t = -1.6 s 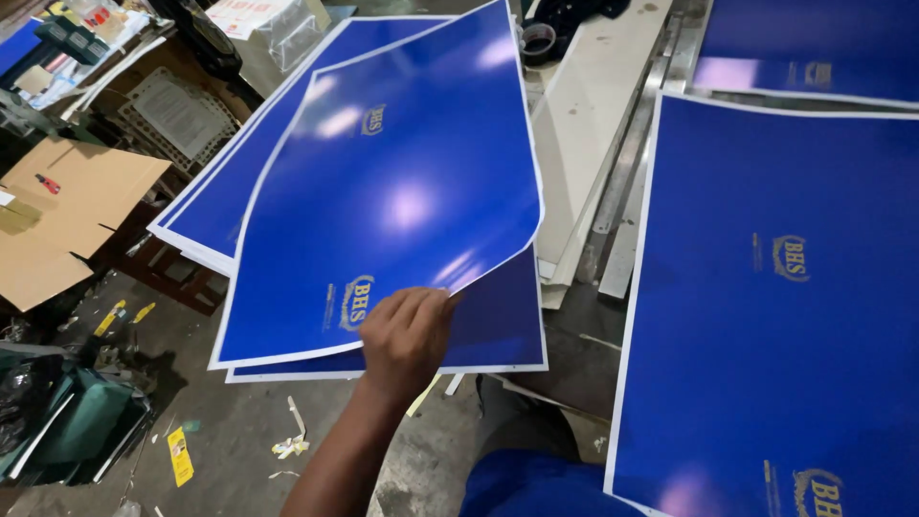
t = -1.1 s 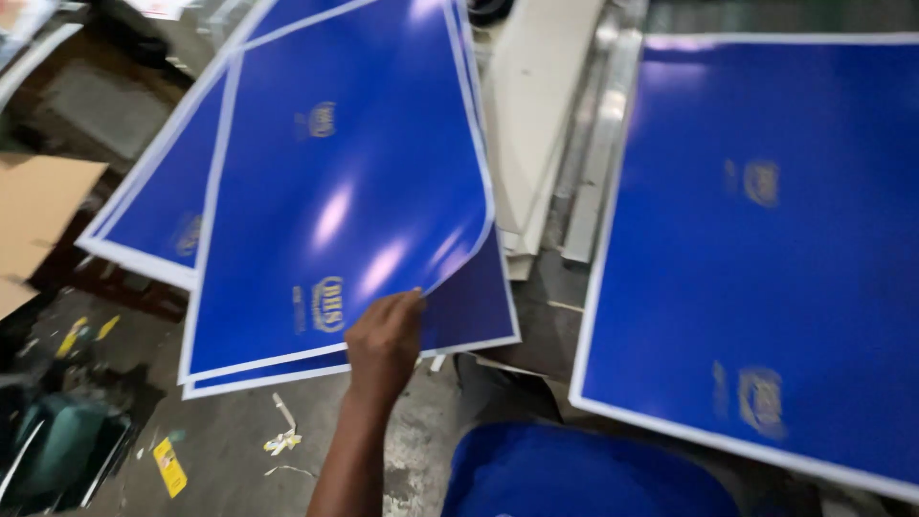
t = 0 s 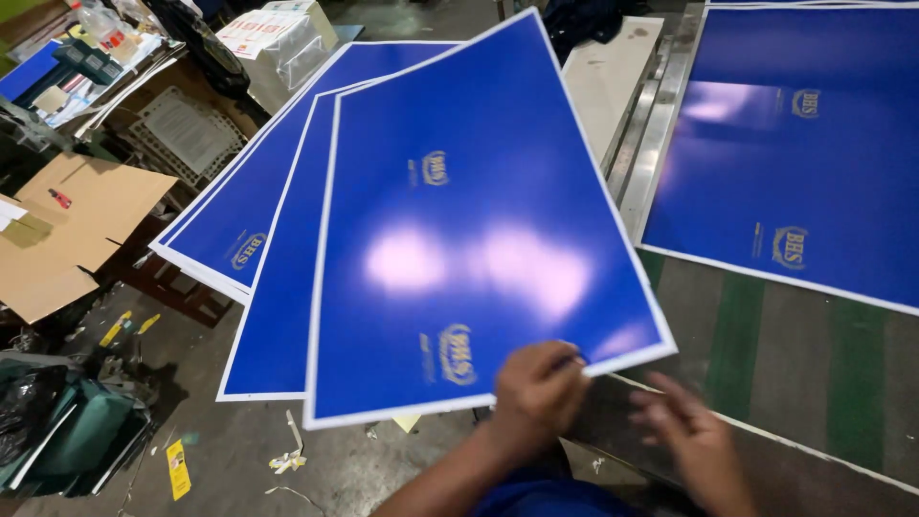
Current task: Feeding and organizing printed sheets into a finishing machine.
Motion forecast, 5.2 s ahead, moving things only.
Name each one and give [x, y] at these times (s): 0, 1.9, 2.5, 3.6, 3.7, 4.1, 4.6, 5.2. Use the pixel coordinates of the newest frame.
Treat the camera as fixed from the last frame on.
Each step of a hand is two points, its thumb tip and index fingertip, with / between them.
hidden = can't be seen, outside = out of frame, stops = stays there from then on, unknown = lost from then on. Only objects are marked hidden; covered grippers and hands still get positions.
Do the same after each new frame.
blue printed BHS sheet: [467, 237] [851, 341] [849, 221] [810, 138] [810, 138] [810, 138] [810, 138] hidden
blue printed BHS sheet: [287, 273] [406, 201] [370, 214] [736, 293] [761, 302] [843, 339] [837, 352] [843, 313]
blue printed BHS sheet: hidden [509, 296] [509, 296] [413, 239] [419, 241] [419, 215] [448, 227] [441, 221]
left hand: [585, 373]/[578, 364] [428, 303]/[427, 297] [389, 322]/[392, 319] [504, 411]/[494, 349] [493, 408]/[485, 354] [455, 329]/[451, 325] [496, 339]/[491, 333] [473, 340]/[472, 333]
right hand: [658, 408]/[652, 381] outside outside outside outside outside outside outside

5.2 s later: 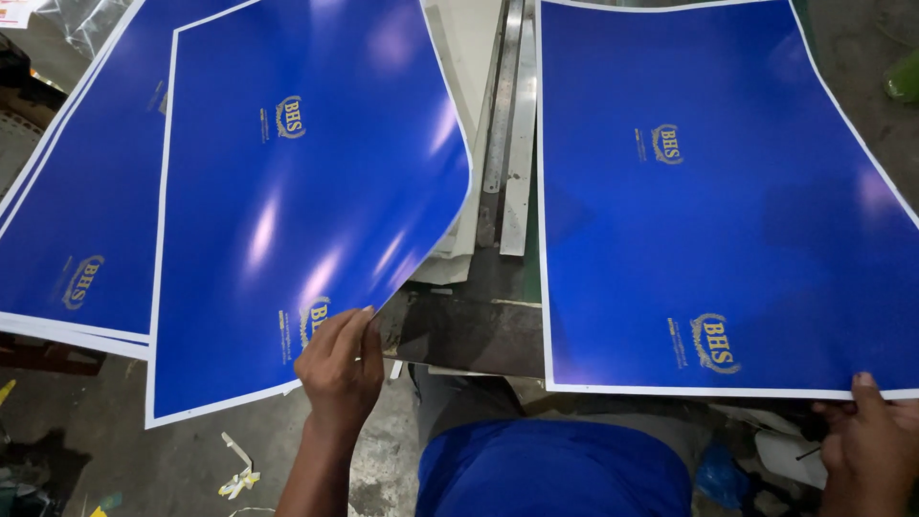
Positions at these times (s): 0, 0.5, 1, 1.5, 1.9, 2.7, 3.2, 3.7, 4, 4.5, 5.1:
blue printed BHS sheet: [704, 201] [694, 177] [700, 177] [709, 163] [717, 135] [708, 113] [705, 122] [695, 102] [705, 95] [679, 35] outside
blue printed BHS sheet: [302, 194] [298, 201] [304, 199] [307, 195] [304, 196] [288, 123] [285, 124] [279, 123] [280, 134] stops
left hand: [372, 318]/[369, 311] [383, 332]/[379, 323] [377, 338]/[373, 330] [378, 342]/[375, 332] [385, 355]/[386, 296] [379, 229]/[341, 193] [380, 233]/[339, 196] [376, 233]/[346, 211] stops
right hand: [858, 381]/[863, 372] [809, 338]/[815, 328] [824, 345]/[835, 332] [815, 323]/[827, 307] [802, 280]/[810, 271] [781, 263]/[788, 250] [786, 256]/[794, 239] [772, 237]/[779, 222] [774, 228]/[788, 210] [757, 129]/[751, 134] [733, 52]/[729, 55]

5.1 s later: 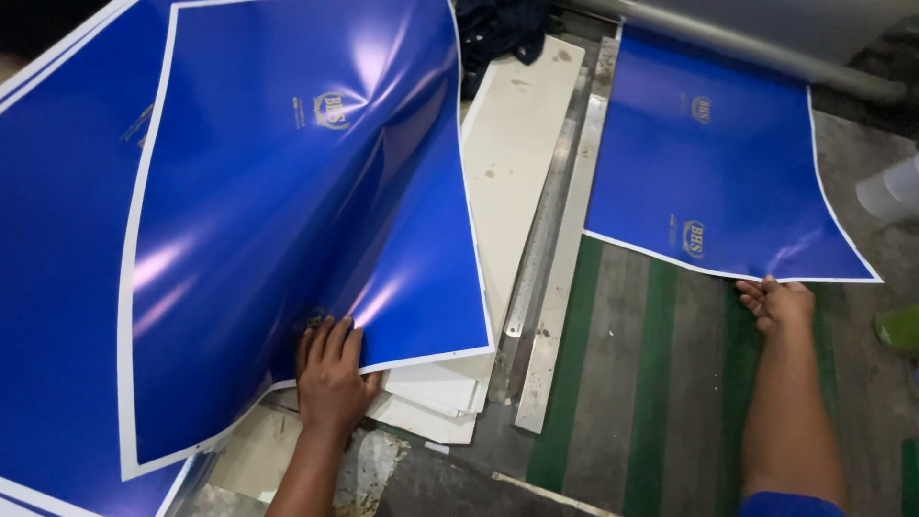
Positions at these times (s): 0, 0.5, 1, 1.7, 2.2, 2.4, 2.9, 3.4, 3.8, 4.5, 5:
blue printed BHS sheet: [711, 165] [721, 149] [715, 154] [708, 161] [710, 153] stops
blue printed BHS sheet: [309, 215] [313, 211] [319, 209] [323, 208] [326, 210] [322, 206] [368, 289] [640, 396] [675, 400] [640, 366] [684, 382]
green plastic cup: [899, 330] [899, 330] [899, 330] [899, 330] [899, 330] [899, 330] [899, 330] [899, 330] [899, 330] outside [899, 339]
left hand: [373, 362]/[355, 327] [377, 363]/[357, 327] [378, 358]/[362, 323] [375, 351]/[359, 317] [374, 342]/[357, 309] [372, 335]/[357, 308] [431, 413]/[447, 374] outside outside outside outside
right hand: [767, 276]/[762, 275] [778, 259]/[766, 263] [772, 264]/[761, 270] [649, 237]/[678, 221] [538, 375]/[569, 322] [522, 476]/[540, 422] outside/[576, 508] outside [907, 436]/outside [898, 299]/outside [881, 349]/outside

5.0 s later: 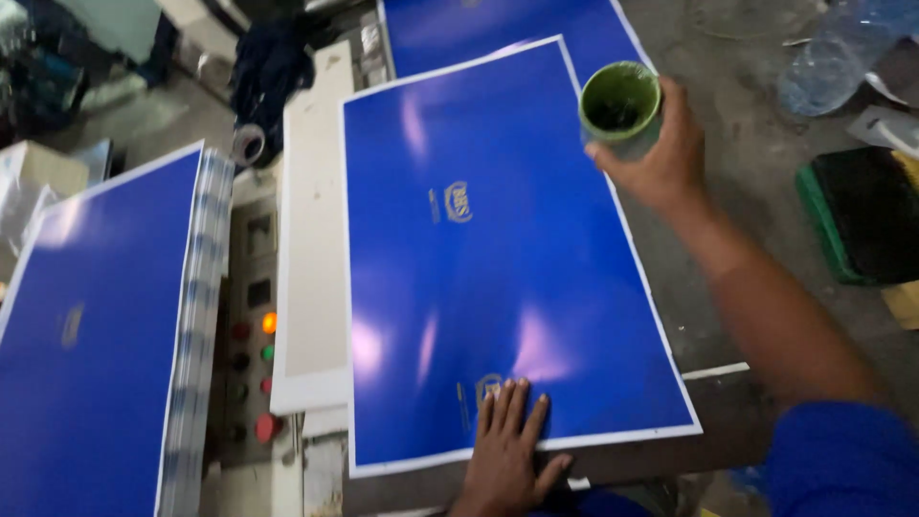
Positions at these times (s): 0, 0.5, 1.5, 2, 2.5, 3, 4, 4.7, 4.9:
blue printed BHS sheet: [495, 266] [461, 263] [464, 272] [468, 277] [463, 283] [474, 281] [485, 268] [504, 286] [498, 296]
green plastic cup: [622, 111] outside outside outside hidden [479, 295] [740, 35] [646, 187] [646, 187]
left hand: [568, 457]/[541, 393] [547, 453]/[532, 399] [543, 464]/[534, 405] [544, 470]/[535, 406] [539, 466]/[540, 416] [546, 456]/[529, 404] [560, 465]/[538, 412] [543, 452]/[544, 427] [554, 471]/[555, 446]
right hand: [591, 139]/[649, 81] [477, 495]/[465, 401] outside unknown

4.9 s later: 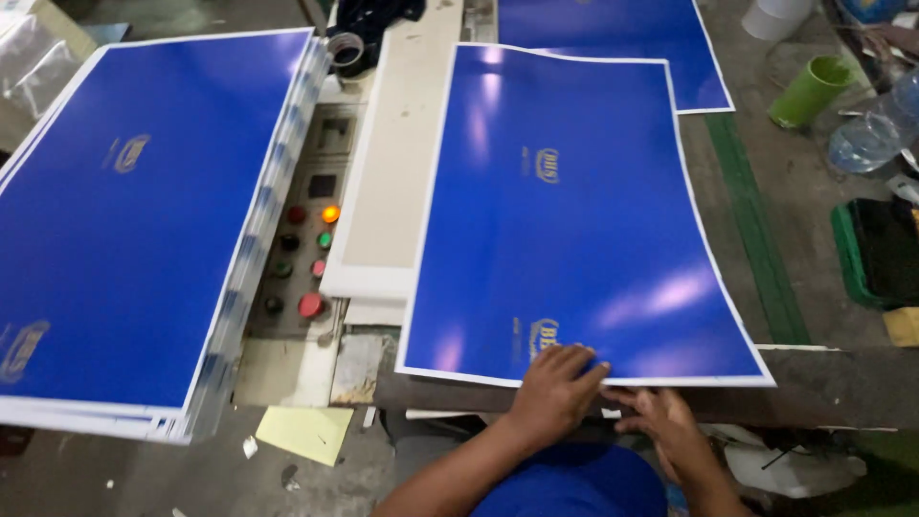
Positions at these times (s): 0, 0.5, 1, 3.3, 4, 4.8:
blue printed BHS sheet: [567, 223] [629, 232] [622, 230] [640, 232] [644, 255] [645, 254]
black control knob: [273, 306] [273, 306] [234, 345] [229, 332] [236, 336] [238, 333]
left hand: [598, 386]/[603, 362] [312, 342]/[296, 329] [252, 347]/[227, 342] [289, 271]/[280, 248] [258, 335]/[224, 339] [265, 334]/[229, 337]
right hand: [643, 389]/[629, 372] [716, 381]/[729, 357] [764, 375]/[745, 356] [764, 410]/[760, 384] [740, 426]/[745, 412] [750, 391]/[755, 379]

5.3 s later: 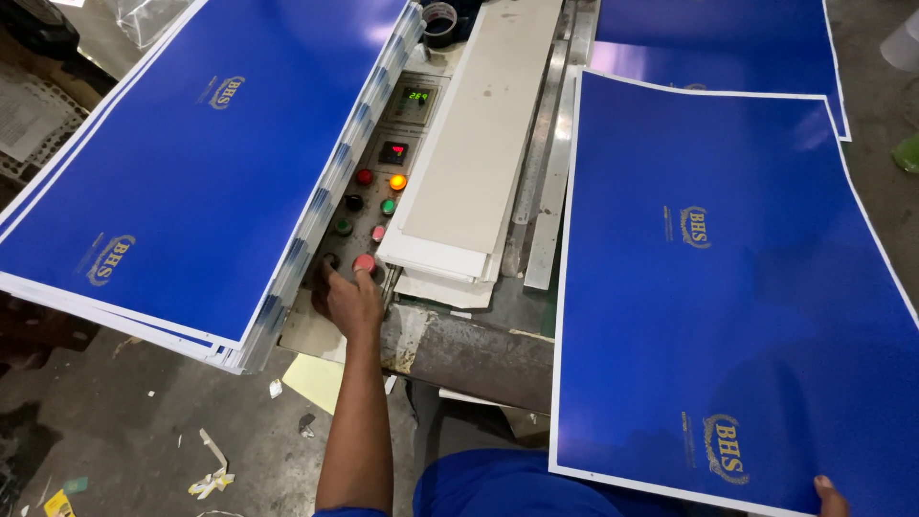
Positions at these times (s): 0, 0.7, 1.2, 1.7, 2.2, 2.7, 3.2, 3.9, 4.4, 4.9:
left hand: [359, 268]/[323, 263] [357, 270]/[320, 262] [357, 268]/[320, 261] [357, 267]/[320, 262] [357, 268]/[322, 262] [358, 268]/[322, 260] [358, 269]/[321, 260] [358, 266]/[323, 259] [357, 267]/[322, 258] [423, 267]/[391, 238]
right hand: [796, 435]/[812, 419] [814, 477]/[853, 474] [815, 486]/[847, 480] [797, 507]/[822, 487] [793, 512]/[822, 484] [801, 501]/[820, 490] [796, 502]/[822, 485] [795, 501]/[821, 483] [792, 507]/[818, 485] [817, 471]/[862, 482]

